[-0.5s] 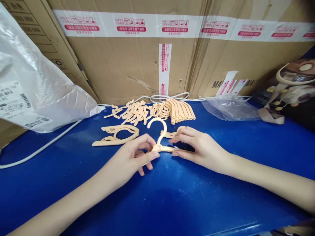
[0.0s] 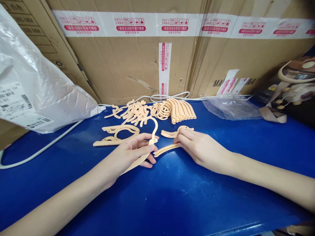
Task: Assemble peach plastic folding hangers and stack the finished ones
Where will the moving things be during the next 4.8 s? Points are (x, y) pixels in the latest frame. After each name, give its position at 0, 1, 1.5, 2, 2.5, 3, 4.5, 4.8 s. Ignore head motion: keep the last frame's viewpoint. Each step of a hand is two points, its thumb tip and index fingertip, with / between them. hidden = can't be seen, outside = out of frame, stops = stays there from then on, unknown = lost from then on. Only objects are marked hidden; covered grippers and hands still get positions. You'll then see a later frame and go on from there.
peach folding hanger body with hook: (149, 146) (150, 152) (151, 154) (153, 152) (156, 155) (159, 152) (175, 159) (177, 157)
peach curved hanger arm: (171, 147) (176, 152) (177, 156) (177, 157) (179, 158) (181, 157) (179, 128) (173, 135)
left hand: (159, 145)/(158, 140) (159, 145)/(161, 149) (160, 148)/(164, 150) (160, 149)/(164, 160) (162, 153)/(159, 173) (162, 163)/(163, 158) (166, 171)/(166, 160) (163, 164)/(164, 157)
right hand: (180, 144)/(176, 147) (173, 156)/(187, 153) (172, 161)/(189, 161) (171, 159)/(197, 161) (173, 161)/(200, 161) (174, 165)/(189, 157) (180, 142)/(182, 146) (185, 142)/(180, 148)

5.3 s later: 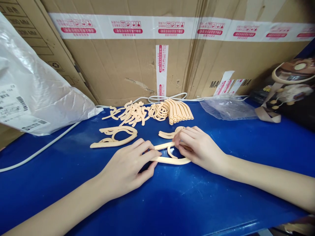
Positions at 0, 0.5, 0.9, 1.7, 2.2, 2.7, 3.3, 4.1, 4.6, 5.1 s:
peach folding hanger body with hook: (173, 157) (175, 156) (175, 157) (174, 153) (174, 158) (179, 152) (179, 149) stops
peach curved hanger arm: (168, 145) (172, 142) (173, 142) (174, 142) (174, 142) (177, 134) (180, 130) stops
small peach hanger extension piece: (168, 136) (168, 136) (172, 137) (162, 161) (159, 145) (152, 144) (150, 148) (155, 157) (154, 158) (154, 161)
left hand: (155, 160)/(161, 159) (155, 160)/(160, 159) (155, 161)/(162, 160) (158, 165)/(167, 160) (153, 151)/(158, 146) (154, 148)/(151, 146) (152, 150)/(145, 162) (154, 159)/(154, 168) (158, 163)/(153, 167) (165, 164)/(152, 168)
right hand: (179, 144)/(179, 148) (183, 134)/(177, 130) (183, 135)/(177, 130) (175, 164)/(184, 164) (170, 170)/(176, 157) (174, 167)/(177, 165) (175, 161)/(176, 157) (174, 162)/(168, 153) (174, 162)/(169, 150) (173, 166)/(172, 157)

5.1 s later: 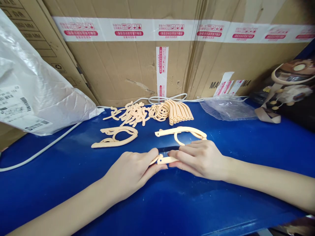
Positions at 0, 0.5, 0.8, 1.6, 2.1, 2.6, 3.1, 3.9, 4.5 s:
peach folding hanger body with hook: (178, 149) (178, 149) (177, 150) (176, 152) (177, 151) (177, 152) (176, 152) (174, 154) (175, 156)
peach curved hanger arm: (180, 130) (180, 131) (178, 133) (178, 135) (178, 134) (179, 135) (178, 135) (176, 135) (172, 133)
small peach hanger extension piece: (154, 160) (154, 160) (154, 160) (152, 163) (150, 162) (152, 164) (152, 165) (149, 170) hidden
left hand: (165, 164)/(152, 167) (162, 162)/(149, 164) (161, 163)/(147, 165) (160, 162)/(146, 166) (161, 161)/(144, 167) (161, 162)/(146, 166) (160, 162)/(146, 167) (159, 157)/(151, 175) (153, 161)/(148, 168)
right hand: (172, 165)/(172, 157) (171, 161)/(177, 160) (171, 163)/(180, 163) (169, 163)/(179, 163) (170, 163)/(179, 162) (170, 164)/(180, 164) (170, 165)/(178, 164) (171, 172)/(170, 158) (180, 142)/(178, 144)

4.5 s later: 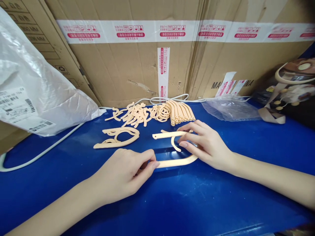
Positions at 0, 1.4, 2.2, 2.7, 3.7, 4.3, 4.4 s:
peach folding hanger body with hook: (177, 157) (177, 165) (177, 165) (175, 165) (170, 161) (163, 163) (159, 161)
peach curved hanger arm: (174, 134) (177, 133) (179, 128) (181, 126) (171, 140) (174, 146) (173, 152)
small peach hanger extension piece: hidden (163, 155) (164, 157) (167, 162) (159, 153) (161, 145) (160, 145)
left hand: (155, 163)/(150, 169) (151, 161)/(159, 159) (153, 162)/(159, 160) (153, 164)/(159, 161) (153, 156)/(154, 151) (154, 160)/(150, 159) (160, 162)/(153, 157)
right hand: (182, 143)/(180, 145) (186, 143)/(176, 143) (186, 138)/(176, 136) (185, 136)/(178, 134) (179, 154)/(172, 151) (179, 176)/(169, 158) (179, 186)/(166, 162)

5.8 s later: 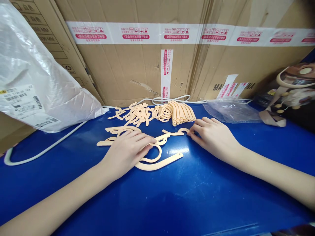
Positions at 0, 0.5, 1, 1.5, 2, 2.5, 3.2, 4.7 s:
peach folding hanger body with hook: (152, 148) (152, 147) (151, 147) (152, 146) (153, 142) (154, 141) (156, 141) (158, 144)
peach curved hanger arm: (160, 164) (160, 163) (159, 162) (162, 161) (161, 155) (161, 155) (162, 157) (166, 159)
small peach hanger extension piece: (179, 132) (185, 128) (202, 135) (187, 138) (184, 141) (185, 145) (184, 147) (181, 151)
left hand: (152, 146)/(155, 144) (152, 146)/(158, 143) (150, 145)/(157, 143) (168, 171)/(166, 162) (164, 159)/(159, 161) (164, 159)/(162, 159) (164, 160)/(162, 164) (164, 163)/(165, 167)
right hand: (190, 132)/(193, 134) (195, 122)/(196, 124) (193, 119)/(183, 125) (182, 141)/(175, 134) (182, 143)/(183, 148) (181, 146)/(184, 152) (178, 150)/(184, 157) (179, 156)/(187, 154)

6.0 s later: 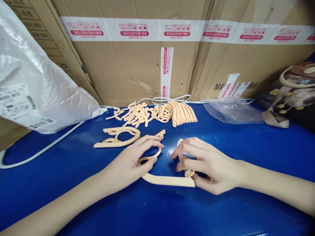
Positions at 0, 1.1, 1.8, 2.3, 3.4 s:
peach folding hanger body with hook: (152, 147) (152, 145) (154, 145) (158, 163) (167, 165)
peach curved hanger arm: (167, 181) (172, 185) (168, 171) (180, 161) (171, 142)
small peach hanger extension piece: hidden (156, 135) (157, 137) hidden (155, 162)
small peach hanger extension piece: (185, 164) (176, 169) (174, 161) (173, 156) hidden
left hand: (154, 157)/(164, 149) (158, 156)/(163, 147) (160, 159)/(166, 151) (152, 160)/(169, 154) (165, 176)/(167, 144)
right hand: (191, 172)/(181, 174) (192, 216)/(175, 168) (186, 168)/(171, 169) (184, 148)/(179, 150) (181, 148)/(182, 151)

